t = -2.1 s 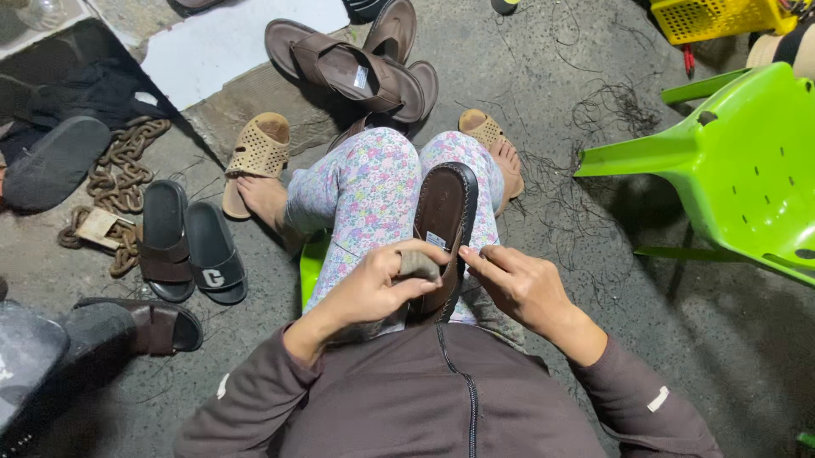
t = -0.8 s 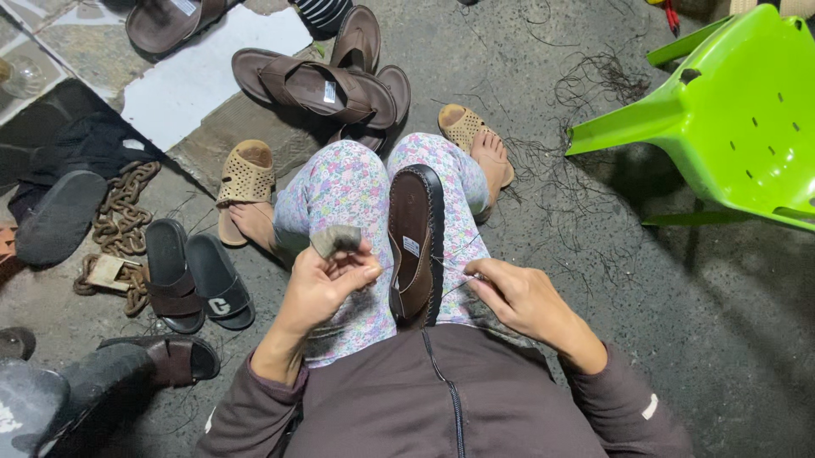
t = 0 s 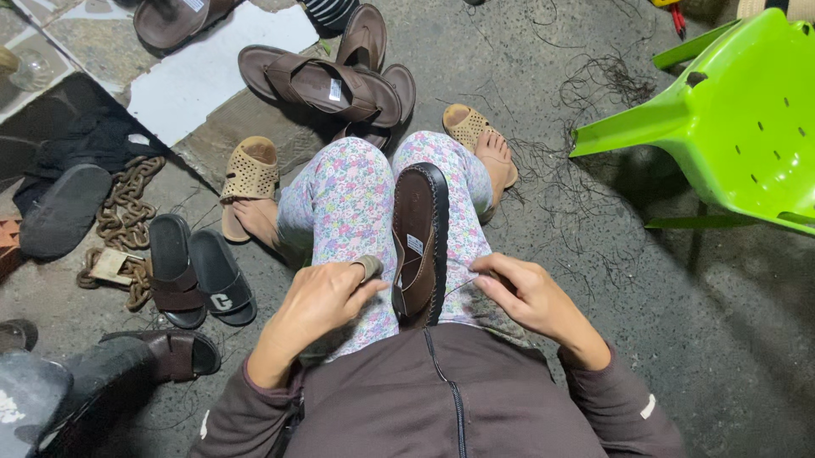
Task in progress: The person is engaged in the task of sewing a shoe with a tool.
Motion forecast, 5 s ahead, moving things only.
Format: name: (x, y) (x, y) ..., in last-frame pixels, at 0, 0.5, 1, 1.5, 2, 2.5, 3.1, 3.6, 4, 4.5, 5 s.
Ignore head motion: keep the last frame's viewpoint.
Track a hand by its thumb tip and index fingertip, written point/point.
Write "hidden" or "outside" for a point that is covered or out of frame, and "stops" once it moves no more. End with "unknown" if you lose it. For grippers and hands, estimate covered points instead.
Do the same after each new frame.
wooden-handled sewing awl: (495, 276) (479, 274) (477, 264) (475, 255) (470, 233) (474, 263) (468, 260) (470, 258) (465, 253) stops
dark sewing thread: (458, 274) (450, 266) (448, 261) (442, 260) (441, 254) (446, 277) (457, 283) (457, 283) (436, 272) (410, 259) (423, 258)
left hand: (385, 283)/(352, 292) (379, 301)/(388, 301) (356, 226)/(365, 233) (408, 116)/(417, 134) (418, 84)/(423, 106) (339, 231)/(339, 224) (426, 304)/(420, 260) (454, 337)/(439, 265) (453, 339)/(437, 261) (395, 263)/(403, 245) (420, 260)/(425, 250)
right hand: (479, 278)/(465, 267) (466, 277)/(457, 268) (810, 240)/(776, 261) (449, 271)/(444, 266) (449, 261)/(448, 256) (472, 274)/(450, 245) (472, 268)/(445, 247) (480, 263)/(453, 254) (468, 259)/(445, 250) (460, 256)/(440, 253) (457, 256)/(441, 254)

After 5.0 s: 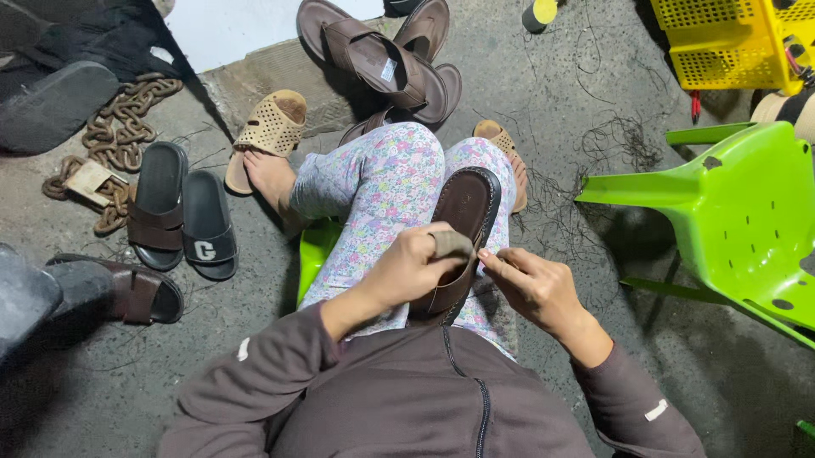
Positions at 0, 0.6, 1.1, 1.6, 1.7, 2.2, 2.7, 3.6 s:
wooden-handled sewing awl: (499, 265) (557, 278) (543, 296) (522, 276) (544, 272) (524, 276) (549, 305) (548, 293)
dark sewing thread: (462, 258) (496, 258) (496, 286) (491, 284) (503, 272) (498, 275) (504, 282) (492, 276)
left hand: (465, 260)/(473, 252) (462, 249)/(456, 249) (478, 290)/(482, 231) (484, 280)/(459, 258) (484, 282)/(458, 257) (486, 282)/(461, 255) (484, 285)/(464, 251) (441, 267)/(426, 270)
right hand: (493, 265)/(480, 260) (564, 290)/(540, 267) (516, 293)/(522, 289) (488, 273)/(509, 266) (524, 260)/(532, 253) (498, 267)/(501, 265) (515, 293)/(512, 287) (536, 285)/(525, 270)

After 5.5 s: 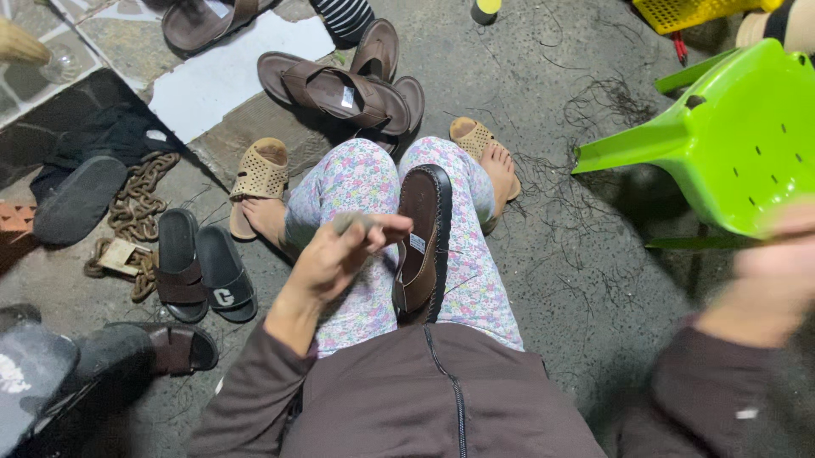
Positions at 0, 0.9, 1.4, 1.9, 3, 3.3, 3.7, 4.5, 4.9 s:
wooden-handled sewing awl: hidden (480, 232) (482, 256) (470, 262) (472, 256) (468, 257) (466, 255) (519, 264) (492, 276)
dark sewing thread: (455, 257) (449, 251) (370, 233) (370, 233) (370, 233) (395, 243) (435, 258) (471, 253) (461, 265)
left hand: (361, 224)/(379, 246) (425, 52)/(428, 87) (279, 140)/(262, 143) (436, 327)/(429, 266) (467, 328)/(455, 273) (425, 262)/(428, 249) (421, 272)/(428, 270) (434, 244)/(426, 237) (410, 264)/(409, 244)

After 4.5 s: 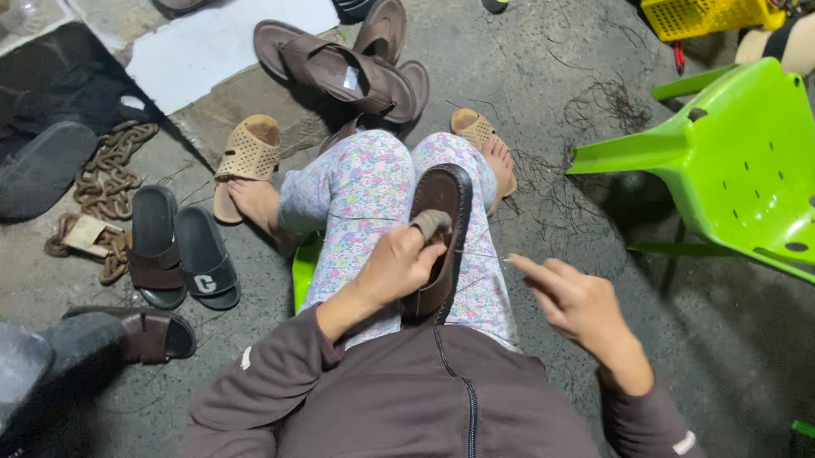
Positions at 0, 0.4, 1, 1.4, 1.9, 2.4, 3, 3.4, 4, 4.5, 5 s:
wooden-handled sewing awl: (531, 271) (504, 282) (493, 279) (492, 276) (491, 276) (490, 278) (489, 279) (495, 273) (490, 267) (498, 242) (501, 243)
dark sewing thread: (480, 256) (470, 268) (467, 265) (464, 260) (460, 263) (474, 260) (464, 262) (468, 265) (462, 258) (462, 253) (472, 266)
left hand: (446, 246)/(438, 237) (423, 266)/(423, 246) (430, 324)/(428, 312) (424, 302)/(418, 296) (416, 291)/(413, 286) (390, 294)/(352, 298) (465, 187)/(466, 202) (470, 172)/(475, 195) (457, 139)/(463, 168) (486, 107)/(481, 141) (357, 148)/(346, 154)
right hand: (532, 282)/(511, 260) (491, 287)/(476, 271) (486, 284)/(476, 272) (483, 277)/(473, 267) (478, 276)/(467, 268) (814, 264)/outside (470, 277)/(463, 271) (472, 268)/(468, 264) (469, 272)/(467, 263) (467, 256)/(464, 253) (494, 249)/(489, 221)

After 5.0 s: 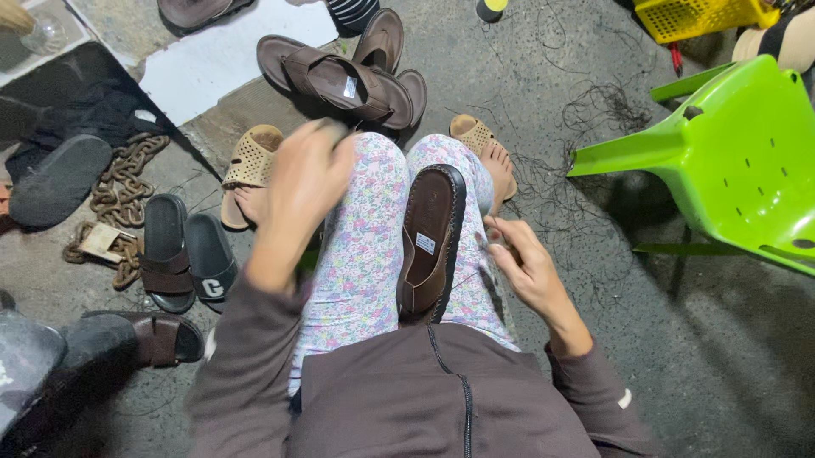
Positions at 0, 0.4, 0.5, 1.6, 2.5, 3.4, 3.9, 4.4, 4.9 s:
wooden-handled sewing awl: (498, 238) (481, 262) (480, 261) (475, 254) (476, 252) (490, 262) (455, 283) (482, 273) (487, 269)
dark sewing thread: (470, 261) (363, 253) (363, 253) (363, 253) (415, 261) (447, 248) (423, 284) (457, 274) (461, 269)
left hand: (354, 146)/(345, 153) (448, 285)/(435, 247) (448, 288)/(439, 253) (462, 317)/(448, 265) (413, 278)/(398, 282) (434, 243)/(435, 228) (428, 231)/(440, 224) (452, 222)/(460, 209) (455, 212)/(461, 206)
right hand: (491, 245)/(486, 217) (477, 270)/(460, 245) (475, 267)/(458, 243) (479, 258)/(457, 246) (472, 255)/(457, 245) (502, 273)/(470, 246) (442, 299)/(429, 255) (480, 275)/(469, 266) (477, 272)/(471, 262)

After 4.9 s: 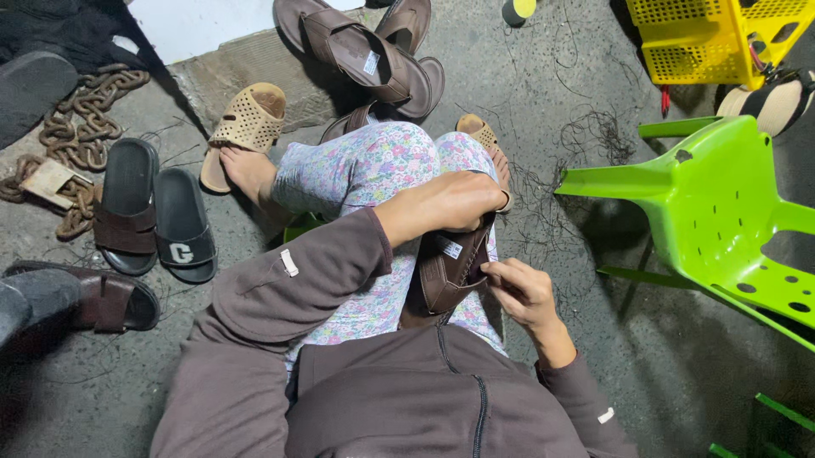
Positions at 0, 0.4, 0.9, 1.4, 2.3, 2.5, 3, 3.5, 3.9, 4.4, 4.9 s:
wooden-handled sewing awl: (498, 279) (517, 294) (506, 285) (494, 278) (749, 305) (518, 268) (504, 246) (513, 249) (493, 267) (498, 266) (491, 259)
dark sewing thread: (471, 275) (476, 289) (476, 265) (465, 261) (477, 258) (468, 251) (460, 251) (461, 250) (446, 218) stops
left hand: (473, 217)/(480, 211) (444, 234)/(460, 217) (415, 217)/(417, 211) (401, 201)/(397, 198) (427, 212)/(431, 227) (453, 164)/(459, 184) (526, 76)/(517, 102) (458, 75)/(447, 63) (463, 299)/(461, 259) (477, 322)/(473, 264) (482, 305)/(468, 278)
right hand: (487, 280)/(483, 269) (504, 296)/(500, 275) (498, 287)/(495, 276) (484, 281)/(482, 270) (757, 285)/(715, 295) (490, 266)/(498, 233) (475, 256)/(475, 257) (497, 256)/(499, 224) (493, 277)/(477, 249) (502, 277)/(478, 251) (493, 265)/(473, 250)

